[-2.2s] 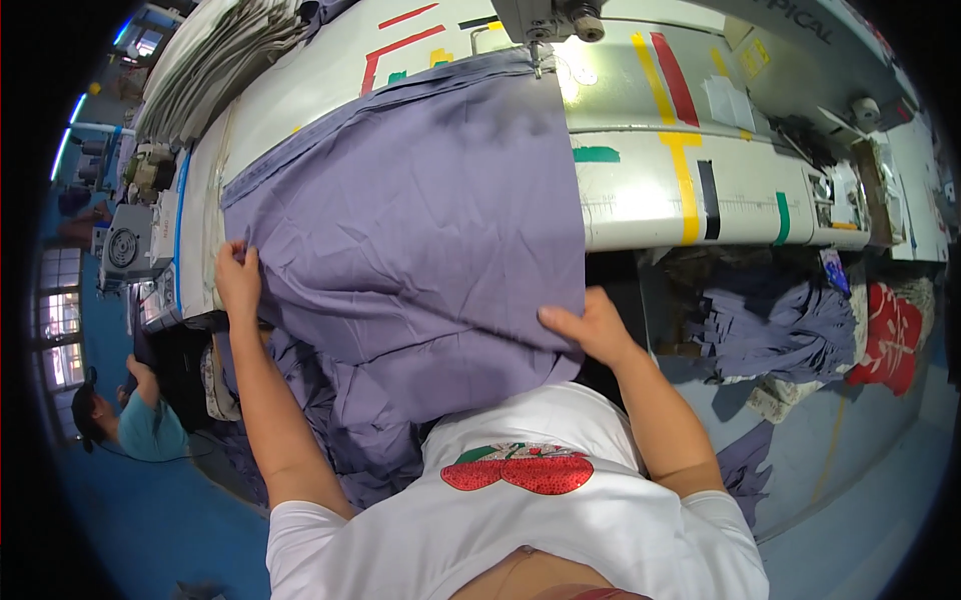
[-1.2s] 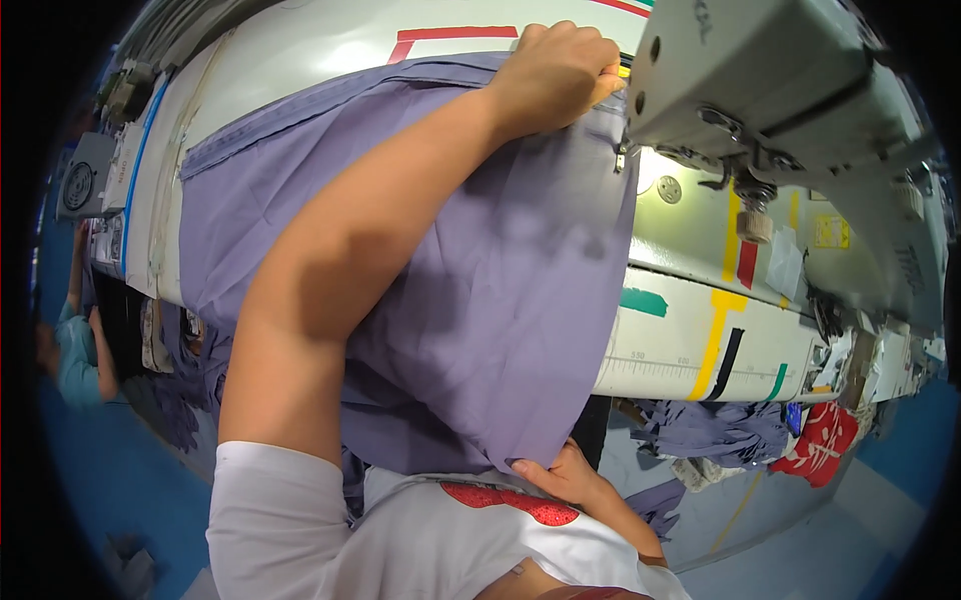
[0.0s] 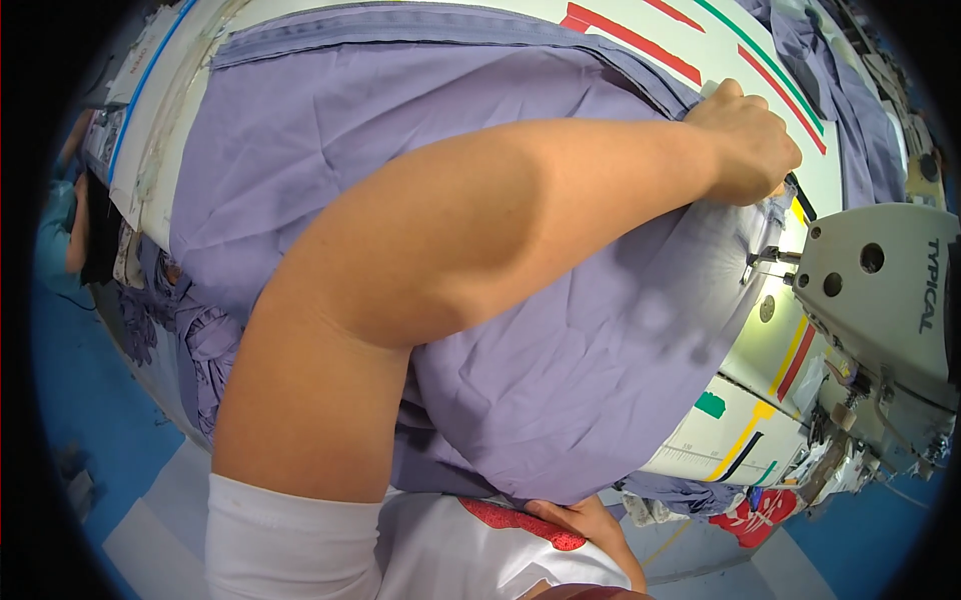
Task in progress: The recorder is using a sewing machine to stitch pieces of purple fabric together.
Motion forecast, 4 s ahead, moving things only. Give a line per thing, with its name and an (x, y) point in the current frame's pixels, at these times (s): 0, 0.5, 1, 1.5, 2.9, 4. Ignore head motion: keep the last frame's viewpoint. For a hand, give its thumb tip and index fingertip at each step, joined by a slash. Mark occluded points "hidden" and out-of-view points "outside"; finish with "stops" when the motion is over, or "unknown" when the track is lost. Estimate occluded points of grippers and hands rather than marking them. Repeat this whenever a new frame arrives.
purple fabric piece: (503, 322) (502, 317) (528, 293) (584, 320) (540, 266) (584, 299)
left hand: (770, 185)/(762, 171) (775, 179)/(765, 163) (718, 163)/(733, 151) (739, 492)/(752, 491) (633, 426)/(650, 416) (628, 429)/(645, 423)
right hand: (529, 511)/(524, 488) (527, 499)/(522, 489) (510, 495)/(510, 481) (567, 493)/(607, 457) (940, 416)/(938, 409) (807, 456)/(815, 453)

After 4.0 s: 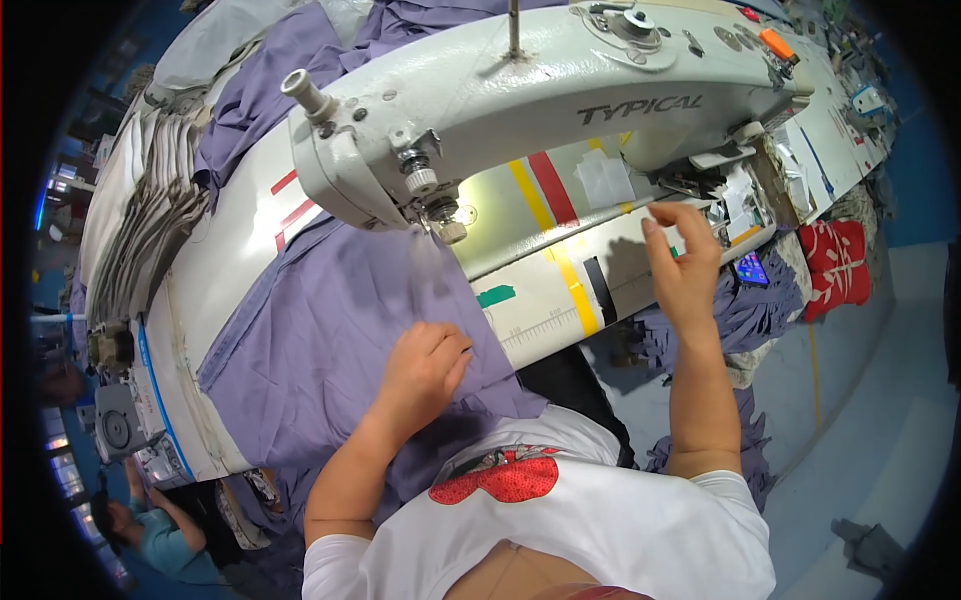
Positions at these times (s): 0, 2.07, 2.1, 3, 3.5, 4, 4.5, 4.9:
purple fabric piece: (345, 337) (367, 348) (368, 349) (376, 349) (376, 363) (391, 380) (376, 361) (372, 353)
small white label: hidden (278, 398) (279, 398) (270, 390) (238, 355) (422, 253) (443, 242) (437, 232)
left hand: (466, 358)/(466, 347) (278, 407)/(279, 400) (278, 405)/(278, 398) (269, 397)/(269, 391) (238, 362)/(240, 357) (394, 282)/(396, 269) (419, 272)/(429, 257) (413, 257)/(419, 245)
right hand: (649, 225)/(654, 213) (509, 392)/(519, 378) (509, 393)/(518, 378) (498, 416)/(490, 406) (523, 463)/(518, 458) (516, 457)/(519, 463) (517, 450)/(527, 456) (517, 446)/(520, 450)

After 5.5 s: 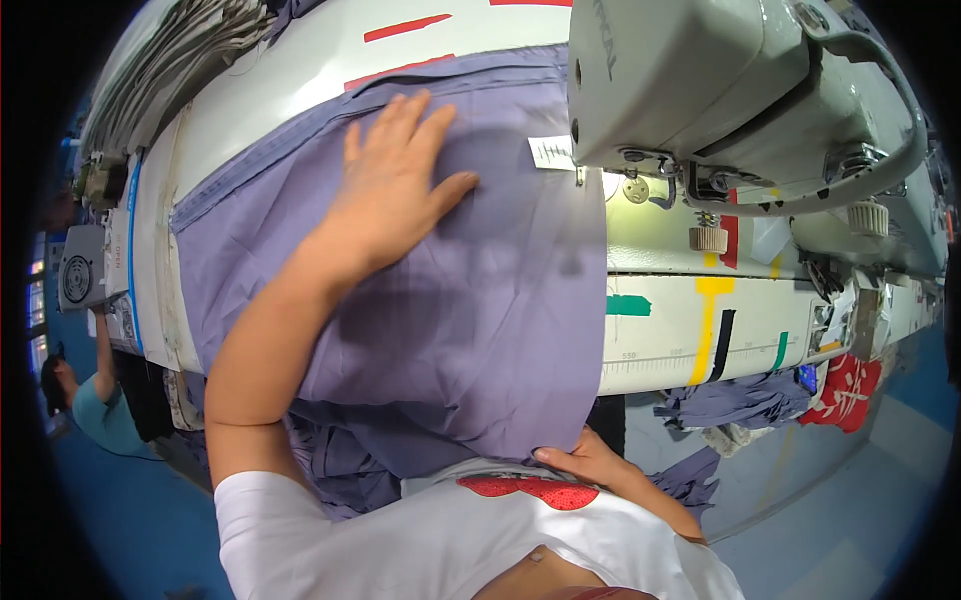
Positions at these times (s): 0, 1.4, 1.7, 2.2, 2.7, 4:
purple fabric piece: (428, 277) (410, 228) (400, 260) (401, 331) (400, 369) (378, 414)
left hand: (477, 173)/(477, 111) (420, 82)/(380, 36) (376, 336)/(347, 275) (282, 313)/(255, 273) (288, 337)/(265, 310) (379, 508)/(360, 500)
right hand: (538, 453)/(532, 448) (542, 436)/(543, 441) (533, 421)/(537, 421) (522, 510)/(511, 480) (489, 521)/(512, 503) (561, 473)/(575, 458)

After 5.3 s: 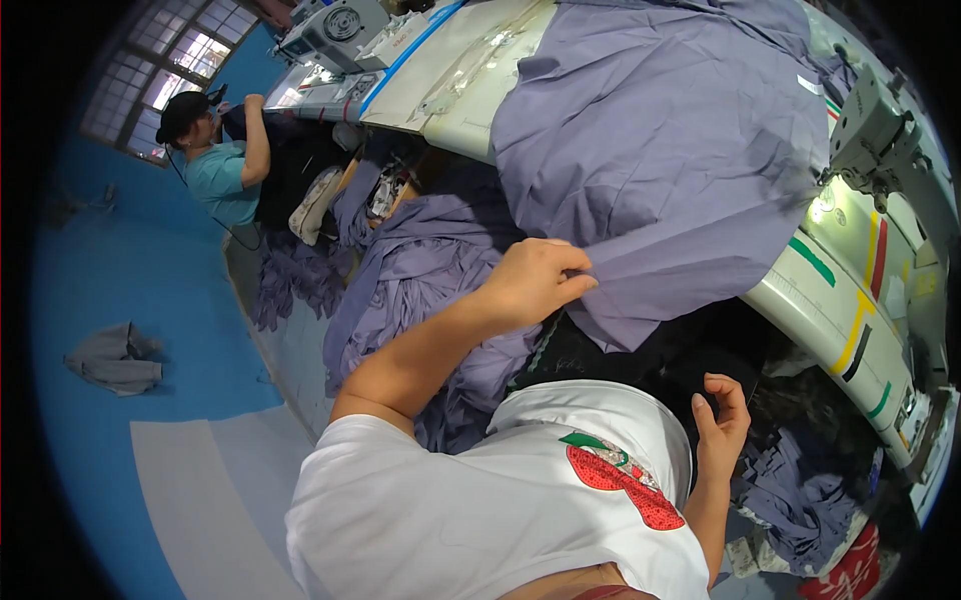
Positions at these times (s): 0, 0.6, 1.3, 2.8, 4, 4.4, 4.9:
purple fabric piece: (661, 157) (667, 158) (699, 203) (755, 131) (745, 78) (742, 72) (729, 72)
left hand: (591, 298)/(577, 291) (592, 293)/(575, 300) (670, 183)/(654, 132) unknown
right hand: (698, 401)/(707, 388) (698, 400)/(709, 389) (711, 428)/(711, 418) (804, 276)/(801, 253) (798, 248)/(816, 210) (801, 245)/(820, 210) (805, 294)/(820, 271)

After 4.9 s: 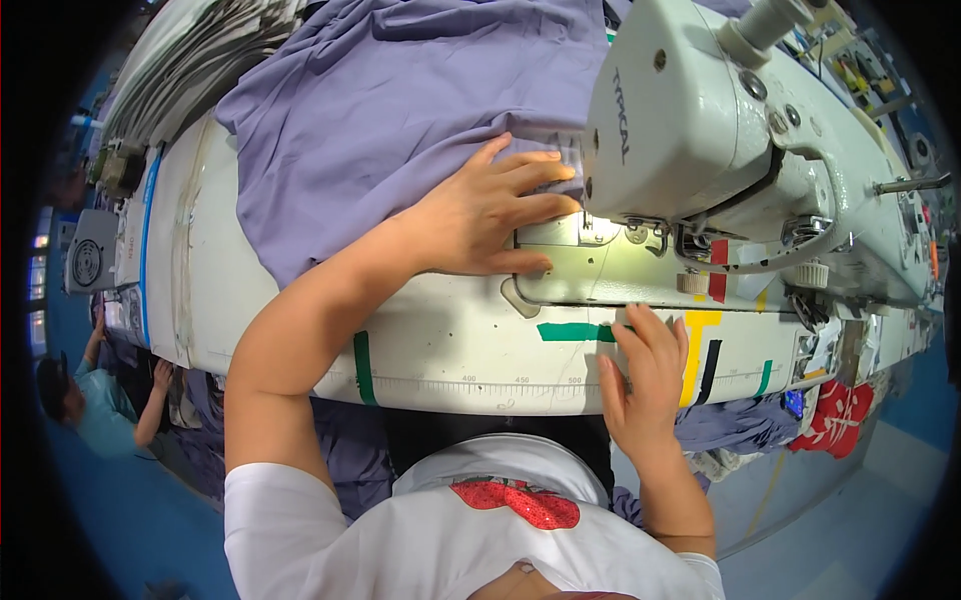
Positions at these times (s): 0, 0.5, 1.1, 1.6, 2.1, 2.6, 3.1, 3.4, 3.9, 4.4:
purple fabric piece: (398, 112) (337, 181) (260, 321) (231, 590) (390, 575) (386, 365) (467, 376) (470, 374) (475, 374) (461, 340)
left hand: (535, 267)/(564, 212) (284, 374)/(285, 368) (437, 417)/(462, 378) unknown
right hand: (605, 361)/(618, 330) (554, 429)/(557, 412) (549, 448)/(546, 432) (458, 472)/(429, 478) unknown

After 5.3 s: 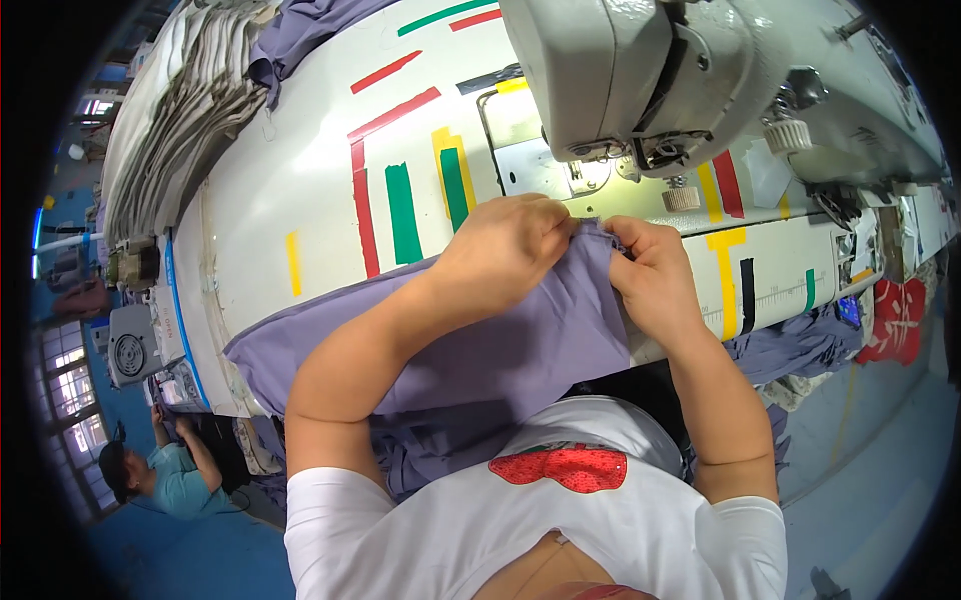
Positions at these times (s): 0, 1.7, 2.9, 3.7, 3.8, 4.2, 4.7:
purple fabric piece: (473, 352) (430, 298) (419, 262) (468, 328) (451, 296) (443, 316) (453, 321)
left hand: (569, 225)/(559, 225) (579, 277)/(587, 218) (565, 264)/(571, 195) (449, 278)/(447, 222) (299, 341)/(272, 320) (321, 408)/(327, 392) (322, 413)/(327, 395)
right hand: (601, 254)/(578, 240) (606, 198)/(618, 197) (613, 213)/(605, 187) (650, 277)/(651, 249) (638, 386)/(642, 376) (607, 376)/(616, 366) (602, 366)/(614, 357)

